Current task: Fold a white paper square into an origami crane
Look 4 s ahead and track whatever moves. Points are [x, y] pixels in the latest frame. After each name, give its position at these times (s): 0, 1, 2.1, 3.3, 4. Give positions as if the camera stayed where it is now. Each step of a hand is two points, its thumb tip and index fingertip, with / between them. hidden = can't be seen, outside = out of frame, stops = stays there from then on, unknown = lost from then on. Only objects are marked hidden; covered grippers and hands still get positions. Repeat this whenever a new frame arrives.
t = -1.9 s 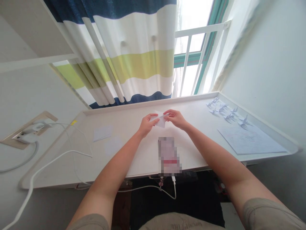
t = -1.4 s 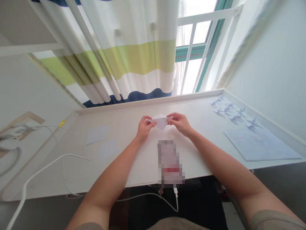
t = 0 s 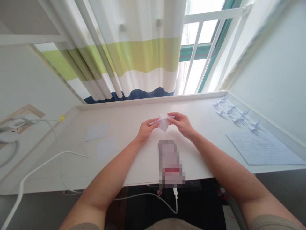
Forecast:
left hand: [160, 123]/[159, 119] [159, 122]/[158, 121] [160, 123]/[157, 118] [164, 126]/[161, 121] [164, 128]/[163, 121]

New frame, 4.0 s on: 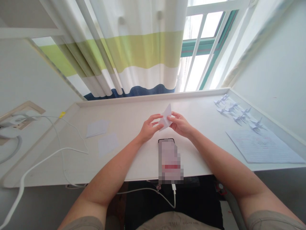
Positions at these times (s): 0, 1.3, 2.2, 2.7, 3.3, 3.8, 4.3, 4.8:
partly folded white origami paper: [166, 118] [161, 118] [160, 118] [161, 119] [160, 120] [158, 119] [159, 120] [161, 121]
left hand: [164, 125]/[163, 118] [161, 120]/[160, 121] [161, 121]/[157, 122] [163, 123]/[159, 123] [163, 123]/[160, 119] stops
right hand: [167, 117]/[167, 116] [163, 121]/[160, 115] [162, 121]/[162, 119] [163, 121]/[164, 116] [163, 121]/[167, 117] [161, 123]/[161, 122] [161, 124]/[159, 114] [163, 121]/[162, 116]

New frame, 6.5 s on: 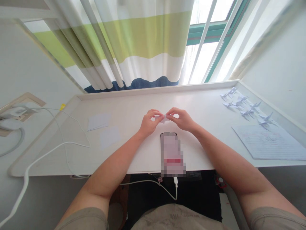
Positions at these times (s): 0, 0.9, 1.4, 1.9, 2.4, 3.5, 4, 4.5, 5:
partly folded white origami paper: [164, 119] [163, 118] [162, 118] [163, 120] [163, 121] [167, 118] [168, 113] [169, 111] [165, 111]
left hand: [165, 116]/[163, 117] [166, 117]/[163, 114] [165, 117]/[161, 114] [166, 116]/[162, 117] [166, 116]/[164, 117] [171, 119]/[164, 118] [169, 118]/[164, 116] [169, 120]/[165, 114] [163, 113]/[162, 113]
right hand: [165, 116]/[166, 118] [164, 117]/[165, 118] [164, 117]/[164, 119] [163, 118]/[166, 119] [162, 118]/[165, 118] [166, 112]/[168, 116] [169, 107]/[172, 111] [171, 105]/[173, 110] [168, 107]/[171, 111]

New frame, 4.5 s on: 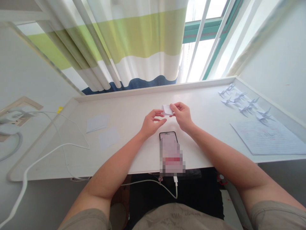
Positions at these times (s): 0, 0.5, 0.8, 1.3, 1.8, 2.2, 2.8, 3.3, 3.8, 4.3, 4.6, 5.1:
partly folded white origami paper: [167, 110] [163, 110] [163, 110] [163, 111] [164, 113] [164, 115] [162, 116] [162, 116] [164, 117] stops
left hand: [167, 119]/[163, 113] [161, 113]/[160, 112] [162, 112]/[160, 112] [161, 112]/[160, 111] [163, 113]/[163, 114] [165, 115]/[162, 113] [162, 112]/[159, 115] [159, 110]/[157, 117] [160, 109]/[160, 119] [164, 111]/[162, 117] [163, 110]/[160, 117] [169, 117]/[167, 123]
right hand: [168, 104]/[172, 109] [166, 106]/[169, 110] [166, 107]/[167, 108] [166, 111]/[166, 109] [165, 112]/[165, 110] [163, 116]/[164, 110] [161, 119]/[166, 125] [161, 117]/[167, 124] [165, 108]/[170, 118] [163, 111]/[168, 119] [162, 110]/[166, 116] [163, 113]/[164, 118]

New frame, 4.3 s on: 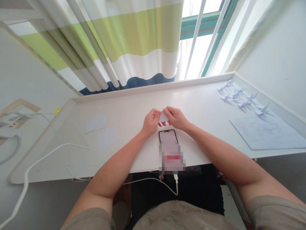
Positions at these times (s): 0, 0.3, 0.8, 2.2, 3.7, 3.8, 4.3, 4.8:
partly folded white origami paper: [163, 117] [162, 117] [163, 117] [163, 115] [161, 110] [161, 109] [163, 111] [165, 115]
left hand: [162, 110]/[161, 116] [161, 109]/[159, 115] [168, 116]/[166, 121] [168, 117]/[165, 123] [164, 114]/[163, 115] [164, 114]/[161, 114] [161, 110]/[161, 114] [163, 113]/[161, 119]
right hand: [161, 109]/[166, 117] [160, 109]/[164, 114] [161, 112]/[163, 116] [162, 108]/[166, 116] [159, 115]/[158, 104] [159, 114]/[158, 104] [161, 111]/[161, 110] [162, 108]/[161, 113]

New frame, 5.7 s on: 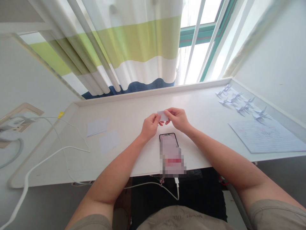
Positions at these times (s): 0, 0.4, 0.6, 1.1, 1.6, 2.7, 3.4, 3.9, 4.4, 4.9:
partly folded white origami paper: [163, 116] [160, 115] [161, 115] [163, 122] [163, 120] stops
left hand: [163, 115]/[162, 118] [159, 114]/[160, 114] [160, 116]/[163, 116] [161, 123]/[163, 124] [160, 121]/[162, 122] [159, 121]/[159, 124] [158, 120]/[160, 123] [156, 120]/[159, 120] [157, 121]/[159, 122] [159, 120]/[159, 122]
right hand: [163, 110]/[164, 116] [161, 112]/[164, 110] [165, 115]/[162, 115] [166, 124]/[164, 123] [165, 122]/[166, 124] stops

